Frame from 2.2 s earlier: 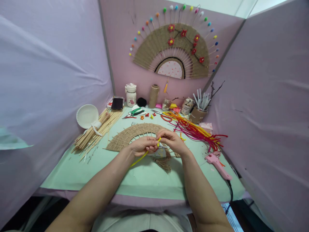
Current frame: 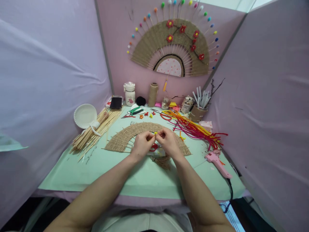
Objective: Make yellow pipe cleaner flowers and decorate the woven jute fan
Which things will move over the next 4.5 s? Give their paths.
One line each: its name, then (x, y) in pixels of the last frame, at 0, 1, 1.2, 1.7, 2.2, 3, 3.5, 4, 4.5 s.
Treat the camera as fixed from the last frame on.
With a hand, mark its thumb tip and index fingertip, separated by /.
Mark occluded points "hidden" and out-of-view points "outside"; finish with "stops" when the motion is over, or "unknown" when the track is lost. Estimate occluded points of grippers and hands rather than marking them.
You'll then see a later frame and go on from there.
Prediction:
yellow pipe cleaner: (155, 133) (156, 131) (155, 132) (155, 132) (158, 131) (156, 154) (161, 148) (166, 151) (166, 150)
left hand: (155, 137)/(154, 140) (156, 134)/(156, 134) (157, 134)/(155, 138) (156, 133)/(155, 137) (157, 135)/(155, 138) (156, 134)/(156, 132) (155, 133)/(153, 131) (155, 133)/(152, 127) (154, 135)/(155, 133)
right hand: (157, 135)/(158, 137) (156, 134)/(157, 130) (156, 136)/(157, 130) (157, 135)/(157, 131) (157, 133)/(158, 135) (158, 131)/(158, 135) (155, 132)/(155, 135) (155, 132)/(157, 135) (155, 133)/(158, 137)

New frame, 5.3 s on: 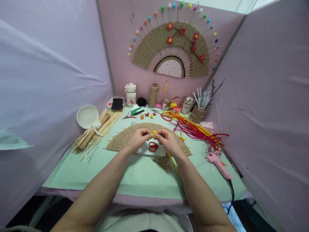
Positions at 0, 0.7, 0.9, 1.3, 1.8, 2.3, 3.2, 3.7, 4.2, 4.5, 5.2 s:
yellow pipe cleaner: (155, 133) (152, 134) (166, 147) (164, 147) (151, 135) (160, 142) (159, 148) (160, 148) (163, 149) (158, 150) (160, 143)
left hand: (154, 135)/(153, 137) (151, 135)/(150, 135) (153, 133)/(154, 129) (154, 134)/(154, 136) (151, 135)/(148, 138) (157, 133)/(157, 133) (156, 132)/(155, 132) (160, 135)/(158, 135) (160, 138)/(158, 136) (160, 136)/(158, 135) (157, 133)/(155, 134)
right hand: (154, 135)/(156, 137) (154, 135)/(154, 137) (157, 132)/(159, 136) (155, 134)/(157, 138) (152, 136)/(152, 139) (158, 131)/(159, 134) stops

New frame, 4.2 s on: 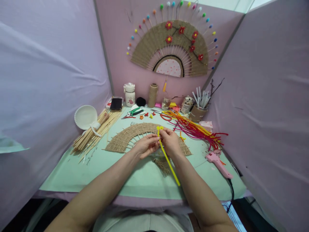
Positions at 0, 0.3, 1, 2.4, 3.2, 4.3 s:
yellow pipe cleaner: (163, 150) (158, 151) (159, 143) (158, 131) (157, 131) (151, 136)
left hand: (160, 138)/(158, 136) (159, 136)/(158, 136) (157, 133)/(155, 134) (157, 136)/(154, 129) (154, 136)/(155, 134) (149, 137)/(146, 137)
right hand: (159, 130)/(160, 133) (158, 131)/(159, 133) (157, 131)/(158, 134) (157, 131)/(160, 134) (156, 131)/(158, 135) (152, 135)/(151, 137)

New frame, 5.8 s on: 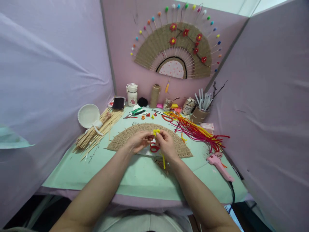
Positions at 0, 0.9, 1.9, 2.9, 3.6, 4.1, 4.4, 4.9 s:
yellow pipe cleaner: (156, 133) (157, 133) (160, 142) (162, 131) (154, 139) (156, 137) (155, 139) (154, 140)
left hand: (154, 134)/(152, 135) (155, 132)/(154, 135) (158, 134)/(157, 132) (158, 135)/(161, 129) (157, 132)/(156, 131) (158, 132)/(156, 131) (157, 132)/(156, 134) (156, 130)/(154, 132)
right hand: (156, 133)/(156, 135) (157, 132)/(157, 135) (158, 132)/(159, 136) (161, 130)/(162, 134) (158, 131)/(157, 133) (159, 132)/(160, 135) (158, 134)/(159, 138) (159, 132)/(158, 133)

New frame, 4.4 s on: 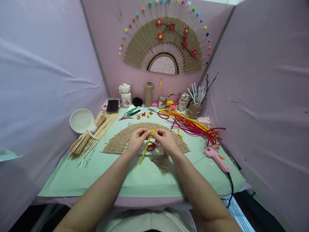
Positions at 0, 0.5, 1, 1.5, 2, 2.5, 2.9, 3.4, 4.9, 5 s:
yellow pipe cleaner: (149, 139) (149, 140) (147, 143) (147, 144) (147, 141) (151, 140) (150, 142) (154, 137) (157, 129) (157, 128)
right hand: (151, 133)/(154, 137) (153, 131)/(153, 132) (153, 131)/(153, 134) (152, 131)/(154, 135) (151, 132)/(150, 134) (153, 129)/(156, 135) (153, 131)/(157, 135) (155, 128)/(159, 134) (156, 128)/(157, 131) (155, 129)/(157, 132)

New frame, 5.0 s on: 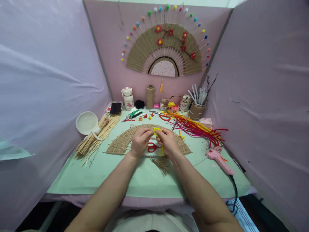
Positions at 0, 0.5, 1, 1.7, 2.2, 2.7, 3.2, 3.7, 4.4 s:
yellow pipe cleaner: (157, 130) (156, 130) (155, 130) (155, 130) (154, 131) (149, 134) (154, 130) stops
left hand: (153, 135)/(155, 134) (152, 135)/(155, 134) (151, 134)/(153, 134) (151, 134)/(152, 134) (151, 133)/(151, 134) (147, 137)/(146, 137) (150, 135)/(151, 130) (150, 134)/(150, 136) (149, 134)/(147, 136)
right hand: (155, 130)/(157, 133) (154, 130)/(157, 134) (154, 130)/(156, 134) (153, 131)/(154, 134) (153, 131)/(153, 133) (150, 134)/(150, 136) (153, 130)/(156, 133) (152, 131)/(153, 135) (151, 132)/(153, 135)

